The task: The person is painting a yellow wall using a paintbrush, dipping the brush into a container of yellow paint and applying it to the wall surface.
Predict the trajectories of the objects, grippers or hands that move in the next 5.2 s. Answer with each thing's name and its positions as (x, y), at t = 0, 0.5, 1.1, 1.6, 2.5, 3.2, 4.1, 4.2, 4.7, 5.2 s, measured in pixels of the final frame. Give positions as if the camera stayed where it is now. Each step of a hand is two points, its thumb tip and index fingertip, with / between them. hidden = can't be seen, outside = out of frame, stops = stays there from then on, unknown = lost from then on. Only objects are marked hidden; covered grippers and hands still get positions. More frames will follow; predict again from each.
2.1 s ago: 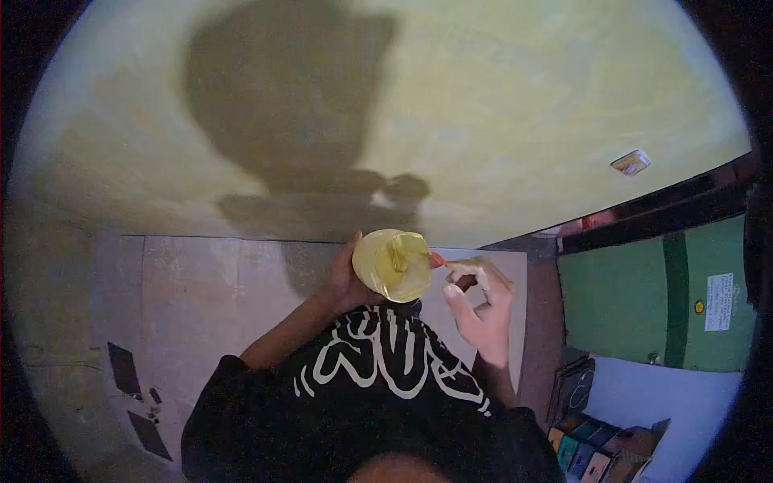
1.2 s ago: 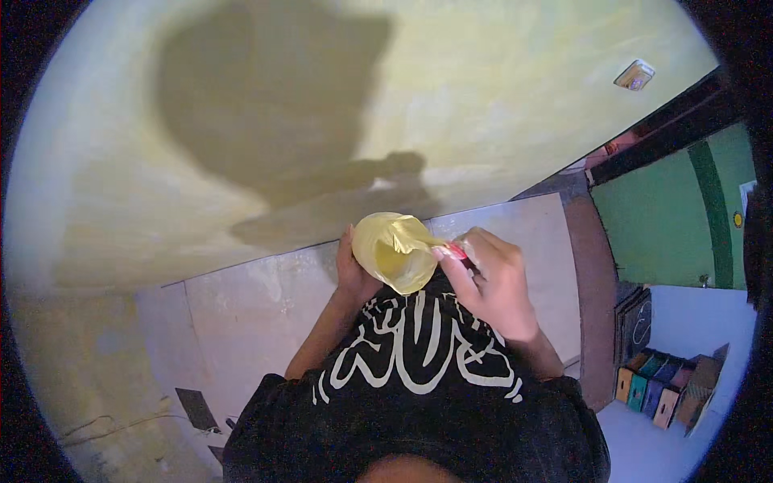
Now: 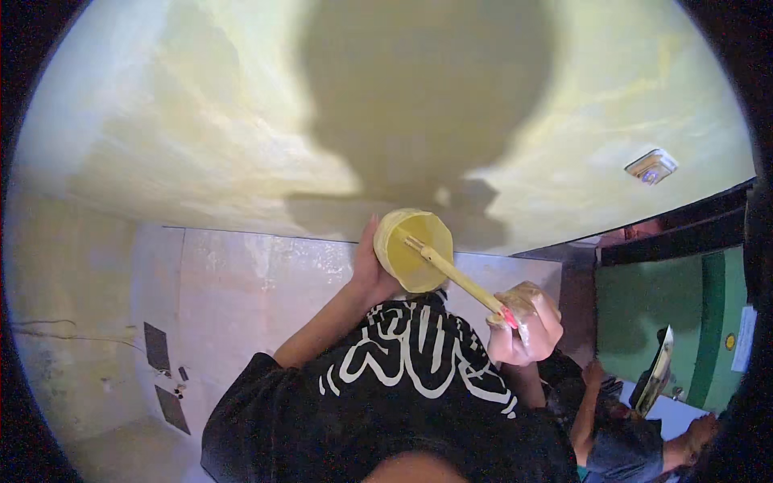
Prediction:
yellow paint container: (413, 250) (411, 252) (411, 247) (426, 247) (426, 248) (432, 251) (440, 266) (439, 270) (441, 277) (447, 280)
paint-covered brush with red handle tip: (446, 267) (460, 268) (455, 260) (467, 257) (477, 260) (478, 264) (472, 275) (467, 286) (478, 285) (478, 286)
left hand: (370, 215)/(416, 217) (371, 223)/(415, 225) (372, 229)/(415, 233) (391, 225)/(430, 234) (394, 223)/(430, 234) (401, 223)/(437, 234) (411, 229)/(445, 245) (408, 235)/(441, 250) (418, 248)/(444, 259) (422, 249)/(449, 259)
right hand: (496, 312)/(503, 299) (518, 315)/(527, 297) (508, 319)/(512, 302) (513, 312)/(517, 300) (521, 310)/(519, 306) (517, 316)/(516, 314) (518, 310)/(521, 296) (518, 309)/(515, 299) (540, 278)/(522, 282) (537, 270)/(520, 282)

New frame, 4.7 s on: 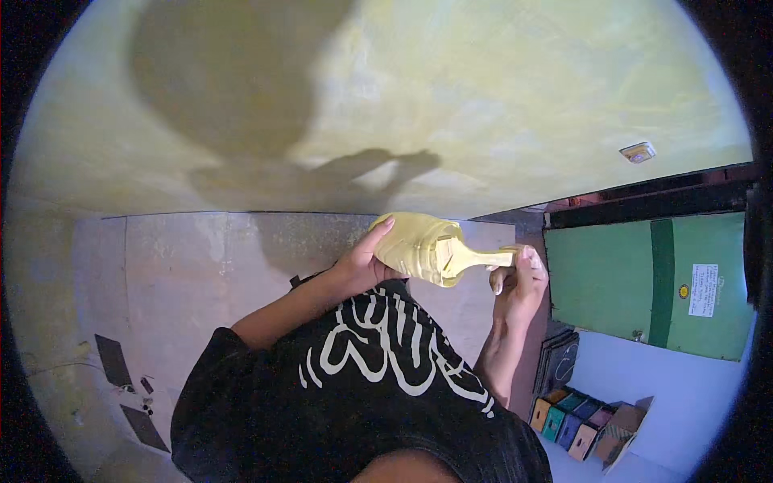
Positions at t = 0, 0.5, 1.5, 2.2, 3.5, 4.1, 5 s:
yellow paint container: (414, 248) (420, 250) (424, 252) (426, 248) (407, 233) (410, 238) (446, 252)
left hand: (387, 218)/(414, 227) (392, 218)/(419, 227) (395, 217)/(423, 230) (399, 217)/(426, 231) (379, 217)/(405, 220) (375, 212)/(410, 226) (405, 246)/(446, 243)
right hand: (526, 248)/(507, 252) (520, 239)/(502, 250) (509, 239)/(496, 248) (516, 273)/(510, 260) (494, 261)/(487, 247) (505, 284)/(494, 277) unknown

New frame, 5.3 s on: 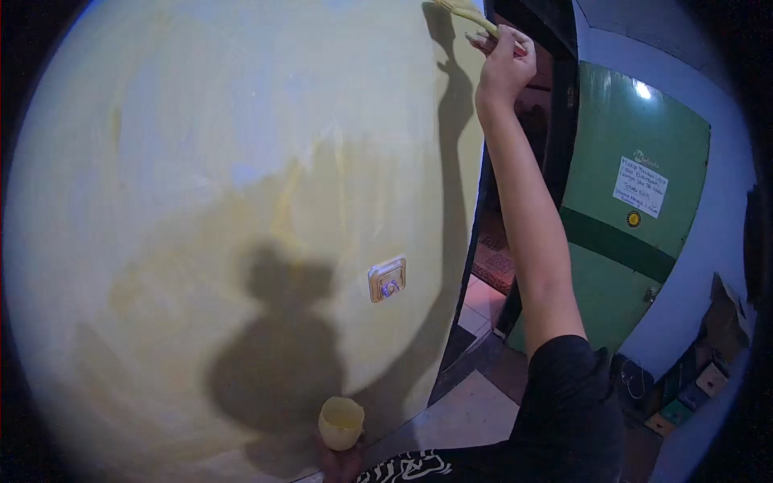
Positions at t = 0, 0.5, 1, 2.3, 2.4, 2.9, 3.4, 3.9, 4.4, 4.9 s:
yellow paint container: (341, 424) (346, 423) (358, 417) (366, 413) (361, 417) (359, 419) (348, 414) (339, 423) (327, 434) (295, 442)
paint-covered brush with red handle tip: (469, 13) (446, 80) (462, 159) (463, 155) (460, 105) (447, 155) (452, 55) (431, 95) (446, 144) (429, 89)
left hand: (310, 433)/(337, 420) (316, 430)/(338, 416) (326, 421)/(359, 414) (331, 416)/(364, 407) (325, 420)/(357, 409) (323, 420)/(353, 409) (315, 419)/(348, 407) (308, 422)/(339, 415) (291, 428)/(328, 426) (262, 440)/(296, 433)
right hand: (502, 26)/(501, 27) (457, 104)/(462, 98) (481, 184)/(482, 176) (486, 177)/(482, 163) (486, 125)/(484, 114) (463, 174)/(466, 162) (481, 79)/(479, 69) (440, 121)/(444, 105) (468, 167)/(469, 151) (444, 112)/(447, 120)

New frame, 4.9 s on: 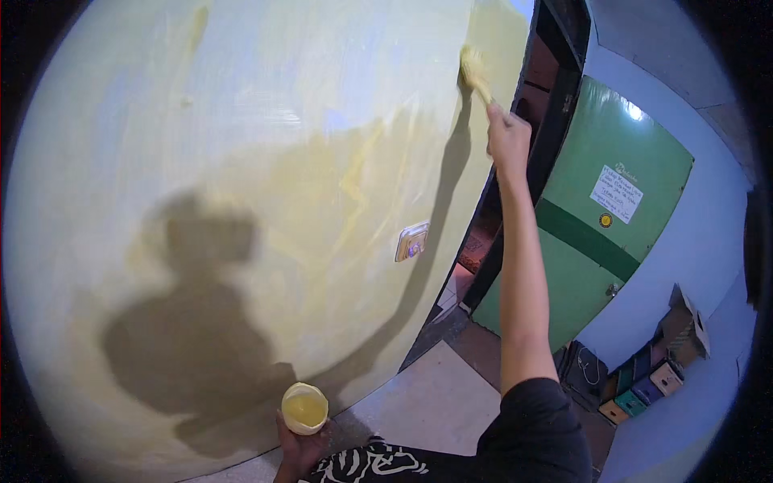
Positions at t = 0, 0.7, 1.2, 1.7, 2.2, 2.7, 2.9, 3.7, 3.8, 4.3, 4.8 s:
yellow paint container: (304, 408) (308, 407) (282, 414) (305, 393) (305, 410) (312, 398) (314, 399) (320, 393) (322, 401) (285, 428) (273, 435)
paint-covered brush with red handle tip: (479, 81) (508, 89) (470, 38) (454, 167) (464, 80) (484, 131) (491, 44) (440, 175) (432, 202) (315, 390) (288, 441)
left hand: (270, 410)/(304, 398) (275, 405)/(313, 399) (255, 419)/(282, 405) (282, 394)/(312, 386) (275, 409)/(307, 398) (285, 395)/(319, 390) (288, 396)/(321, 391) (285, 390)/(324, 385) (286, 395)/(323, 390) (243, 426)/(272, 410) (231, 434)/(258, 416)
right hand: (491, 104)/(487, 110) (515, 116)/(522, 110) (476, 57)/(480, 50) (462, 192)/(465, 182) (474, 109)/(479, 100) (490, 157)/(490, 150) (493, 68)/(497, 59) (449, 209)/(454, 192) (441, 238)/(444, 221) (345, 413)/(334, 390) (326, 446)/(316, 437)

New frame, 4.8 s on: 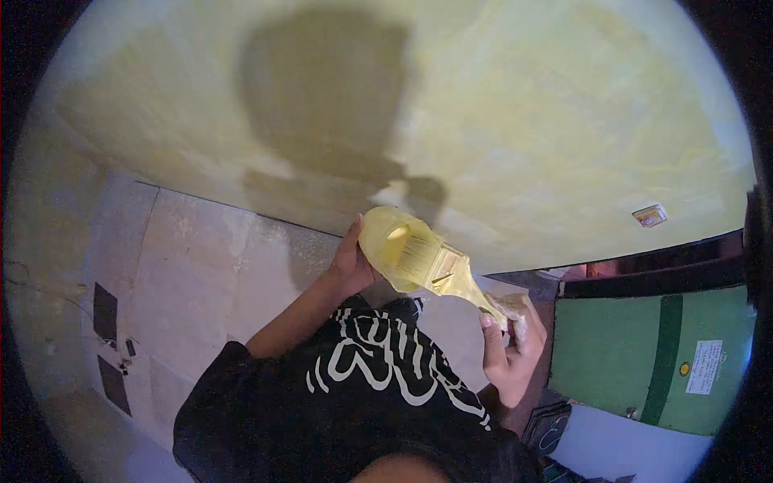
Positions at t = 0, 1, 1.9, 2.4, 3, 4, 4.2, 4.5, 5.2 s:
yellow paint container: (396, 246) (404, 260) (405, 244) (424, 237) (420, 237) (413, 234) stops
paint-covered brush with red handle tip: (454, 277) (451, 280) (462, 261) (483, 258) (484, 253) (478, 259) stops
left hand: (354, 213)/(396, 216) (377, 216)/(408, 212) (368, 207)/(410, 214) (383, 214)/(425, 224) (370, 219)/(420, 225) stops
right hand: (491, 314)/(494, 298) (455, 292)/(472, 275) (481, 307)/(503, 291) (511, 318)/(536, 298) (521, 325)/(545, 308) (500, 326)/(525, 308) (501, 332)/(527, 313) (498, 333)/(525, 312) (493, 332)/(521, 311)

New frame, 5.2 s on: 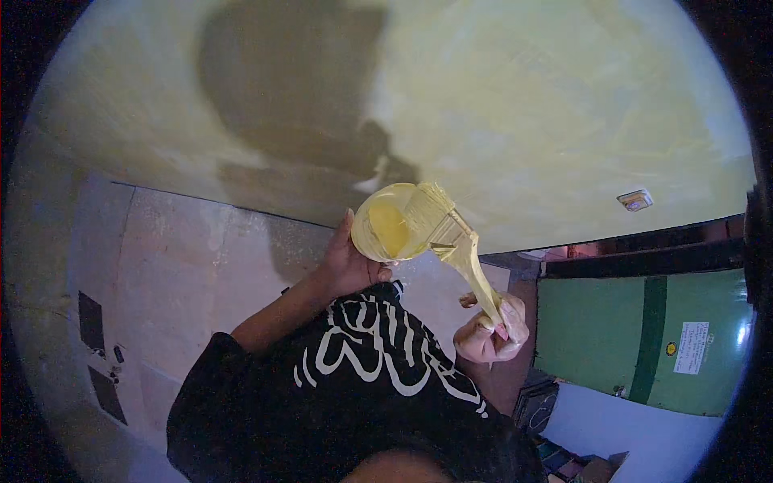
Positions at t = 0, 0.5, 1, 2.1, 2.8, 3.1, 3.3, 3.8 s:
yellow paint container: (391, 223) (390, 224) (389, 224) (388, 227) (384, 225) (385, 225) (396, 229) (401, 235)
left hand: (342, 206)/(394, 216) (341, 207)/(392, 216) (341, 206)/(391, 215) (338, 208)/(389, 215) (341, 206)/(384, 215) (345, 201)/(387, 212) (355, 203)/(393, 214) (357, 211)/(395, 221)
right hand: (478, 324)/(507, 302) (477, 328)/(507, 303) (479, 331)/(508, 305) (473, 314)/(500, 288) (480, 309)/(486, 277) (477, 303)/(485, 276) (486, 292)/(486, 271) (515, 291)/(505, 279)

